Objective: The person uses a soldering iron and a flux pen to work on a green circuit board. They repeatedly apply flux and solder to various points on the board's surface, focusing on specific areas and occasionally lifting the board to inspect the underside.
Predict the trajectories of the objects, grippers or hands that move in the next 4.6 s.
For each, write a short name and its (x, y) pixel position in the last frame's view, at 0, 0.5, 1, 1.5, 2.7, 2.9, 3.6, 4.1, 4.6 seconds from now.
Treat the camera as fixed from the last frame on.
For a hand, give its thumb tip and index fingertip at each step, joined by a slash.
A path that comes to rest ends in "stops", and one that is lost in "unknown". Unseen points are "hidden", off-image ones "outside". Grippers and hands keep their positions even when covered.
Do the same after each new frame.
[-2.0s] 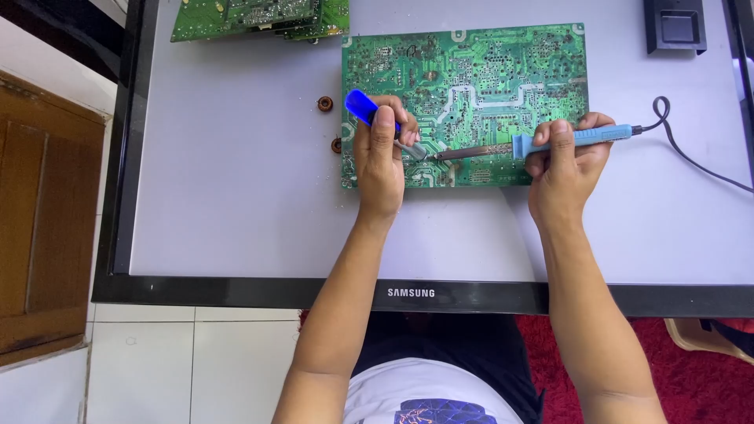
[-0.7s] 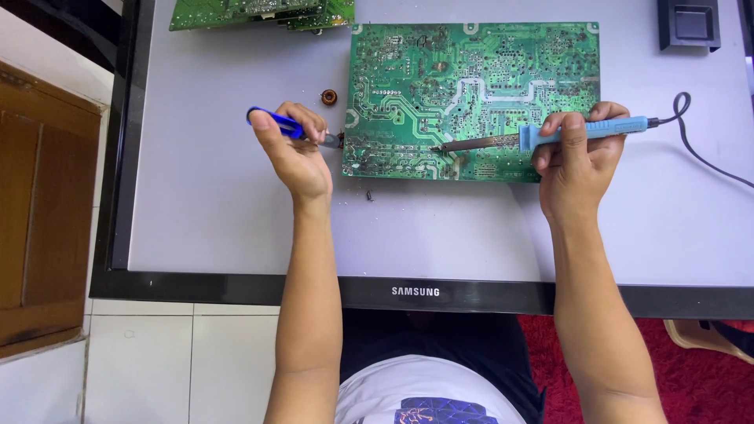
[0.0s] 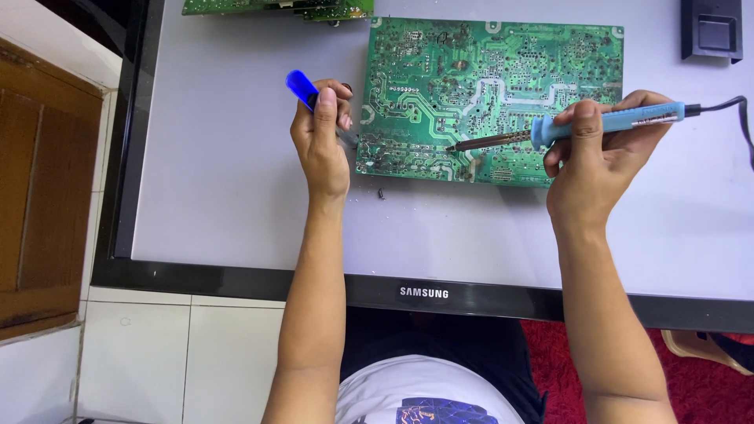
light blue soldering iron: (561, 130) (524, 120) (511, 115) (524, 92) (556, 167) (551, 169) (557, 161) (553, 171) (549, 173)
blue and silver desoldering pump: (320, 108) (322, 113) (319, 113) (318, 115) (317, 119) (315, 119) (323, 131) (344, 137) (336, 150)
left hand: (326, 94)/(347, 99) (325, 101)/(346, 104) (325, 101)/(344, 103) (322, 102)/(343, 103) (319, 106)/(340, 106) (318, 107)/(340, 108) (314, 92)/(322, 104) (331, 78)/(348, 98) (325, 91)/(347, 115)
right hand: (590, 97)/(618, 112) (512, 102)/(556, 93) (489, 108)/(515, 98) (511, 74)/(544, 68) (596, 145)/(579, 164) (587, 149)/(578, 172) (600, 123)/(589, 155) (567, 156)/(566, 163) (584, 171)/(560, 164)

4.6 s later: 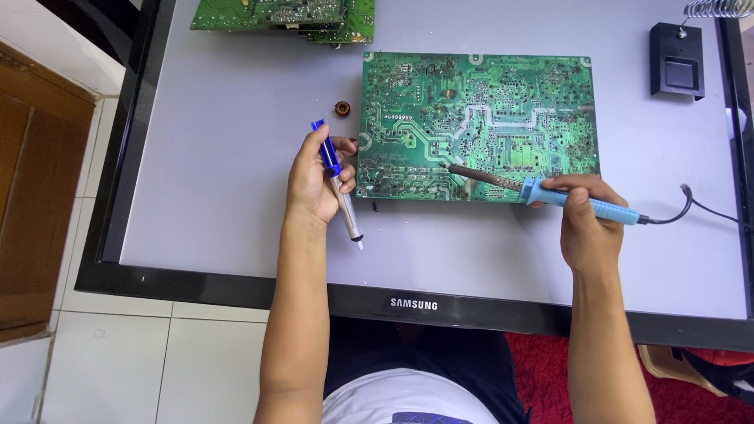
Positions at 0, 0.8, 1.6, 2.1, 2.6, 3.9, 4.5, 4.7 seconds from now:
light blue soldering iron: (543, 194) (541, 211) (542, 208) (547, 209) (539, 211) (545, 175) (553, 173) (552, 169)
blue and silver desoldering pump: (337, 181) (300, 129) (348, 157) stops
left hand: (325, 127)/(347, 148) (294, 89)/(291, 92) (355, 118)/(369, 114) (355, 115)/(369, 112) (357, 118)/(371, 113) stops
right hand: (576, 192)/(551, 186) (545, 205)/(559, 217) (547, 203)/(562, 217) (553, 204)/(568, 219) (541, 203)/(558, 220) (564, 157)/(576, 188) (583, 147)/(578, 166) (574, 145)/(576, 172)

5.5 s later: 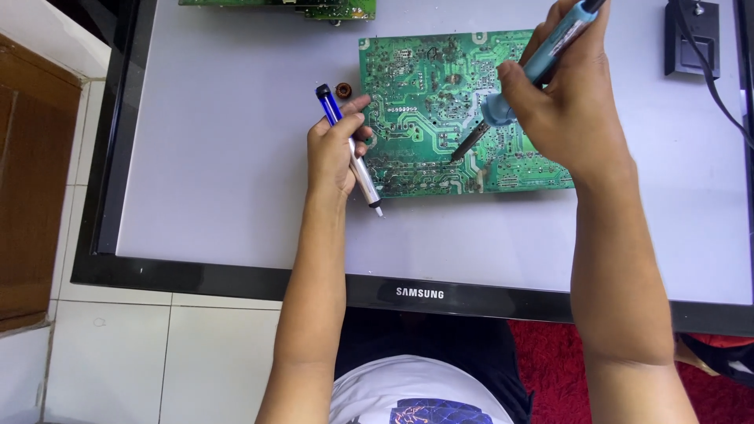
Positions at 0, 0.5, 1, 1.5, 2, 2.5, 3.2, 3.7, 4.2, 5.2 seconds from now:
light blue soldering iron: (522, 82) (481, 106) (560, 117) (573, 141) (570, 145) (538, 131) (567, 131) (567, 133) (536, 132) (513, 132)
blue and silver desoldering pump: (349, 147) (349, 146) (350, 145) (346, 145) (347, 146) (348, 150) (348, 150) (349, 148) (346, 149) (299, 129)
left hand: (362, 119)/(368, 102) (363, 120)/(366, 104) (364, 117)/(368, 104) (360, 112)/(361, 105) (359, 112)/(363, 102) (359, 118)/(363, 109) (359, 115)/(363, 108) (360, 114)/(364, 107) (358, 115)/(359, 110) (286, 98)/(303, 89)
right hand: (507, 62)/(549, 33) (458, 98)/(495, 44) (574, 86)/(608, 77) (621, 112)/(631, 124) (618, 119)/(635, 128) (534, 116)/(578, 102) (604, 99)/(614, 113) (605, 105)/(624, 112) (526, 125)/(559, 107) (494, 127)/(520, 116)

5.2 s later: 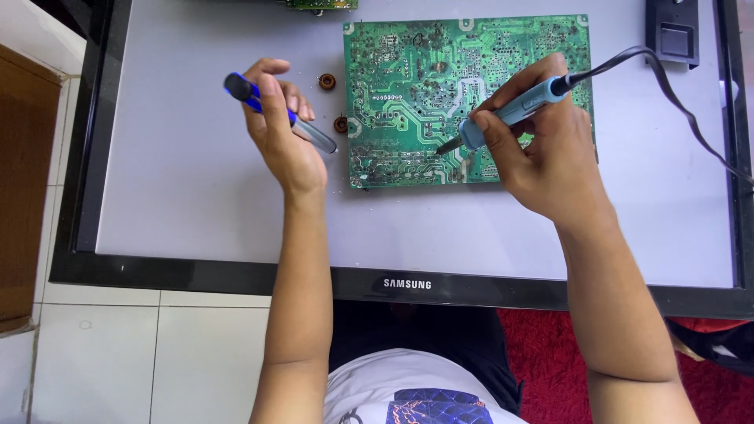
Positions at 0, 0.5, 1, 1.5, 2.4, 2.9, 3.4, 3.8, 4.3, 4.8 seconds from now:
light blue soldering iron: (498, 119) (500, 121) (505, 120) (510, 126) (551, 132) (582, 128) (607, 121) (577, 124) (555, 126) (546, 120)
blue and silver desoldering pump: (280, 114) (316, 121) (327, 106) (323, 107) (366, 108) (410, 102) (427, 108) (302, 102) (295, 120) (307, 107)
large green circuit board: (469, 100) (469, 100) (469, 100) (479, 102) (467, 85) stops
left hand: (265, 81)/(284, 72) (278, 93)/(326, 122) (326, 94)/(349, 98) (325, 99)/(347, 107) (360, 93)/(387, 97) (410, 86)/(438, 93) (469, 117)/(458, 99) (321, 88)/(320, 75) (270, 103)/(314, 135) (319, 97)/(336, 86)
right hand: (479, 113)/(505, 102) (482, 115)/(507, 104) (487, 113)/(515, 102) (494, 120)/(519, 110) (560, 123)/(590, 116) (606, 113)/(639, 108) (641, 98)/(663, 102) (608, 101)/(634, 102) (595, 111)/(607, 105) (560, 108)/(601, 95)

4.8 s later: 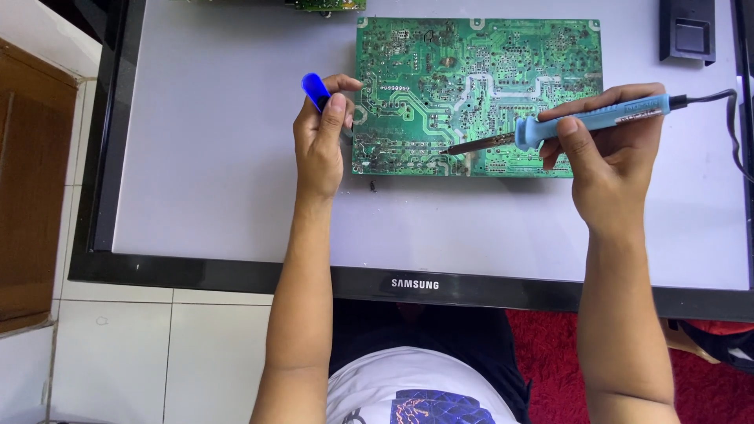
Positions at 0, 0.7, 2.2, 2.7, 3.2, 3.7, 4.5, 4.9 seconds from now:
light blue soldering iron: (550, 128) (552, 121) (553, 104) (554, 106) (529, 98) (502, 102) (544, 105) (551, 90)
blue and silver desoldering pump: (326, 106) (325, 116) (327, 130) (326, 128) (330, 136) (331, 137) (336, 131) (338, 132)
left hand: (338, 98)/(354, 90) (338, 110)/(354, 121) (338, 123)/(353, 128) (337, 121)/(352, 125) (341, 127)/(355, 132) (342, 127)/(356, 133) (347, 125)/(359, 128) (347, 125)/(361, 128)
right hand: (564, 117)/(603, 106) (568, 106)/(599, 98) (577, 93)/(597, 70) (582, 98)/(600, 78) (554, 98)/(563, 60) (523, 121)/(513, 80) (565, 86)/(590, 77) (574, 49)/(601, 60)

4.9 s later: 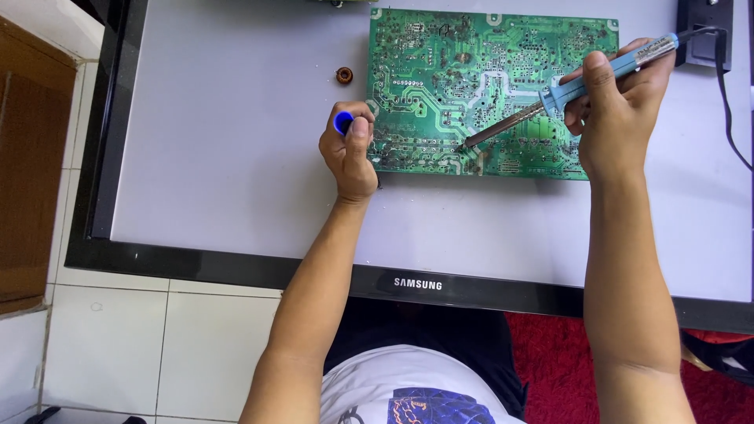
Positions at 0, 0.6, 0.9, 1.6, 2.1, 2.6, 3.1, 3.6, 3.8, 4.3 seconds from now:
light blue soldering iron: (568, 92) (563, 88) (560, 94) (539, 103) (521, 108) (579, 111) (569, 129) (573, 128) (572, 129) (566, 125)
blue and silver desoldering pump: (349, 128) (349, 128) (350, 128) (353, 131) (355, 133) (356, 130) (356, 134) (358, 133) (357, 133) (361, 142)
left hand: (359, 122)/(372, 125) (359, 123)/(372, 127) (361, 123)/(373, 127) (362, 125)/(374, 128) (363, 127)/(375, 131) (364, 127)/(377, 129) (366, 128)/(376, 132) (366, 128)/(379, 131) (367, 129)/(379, 131) (370, 135)/(382, 138)
right hand: (595, 51)/(621, 63) (583, 67)/(608, 42) (591, 81)/(601, 45) (562, 115)/(560, 71) (525, 116)/(528, 82) (615, 92)/(641, 93) (604, 108)/(629, 107) (611, 107)/(636, 105) (602, 112)/(633, 104) (576, 116)/(617, 93)

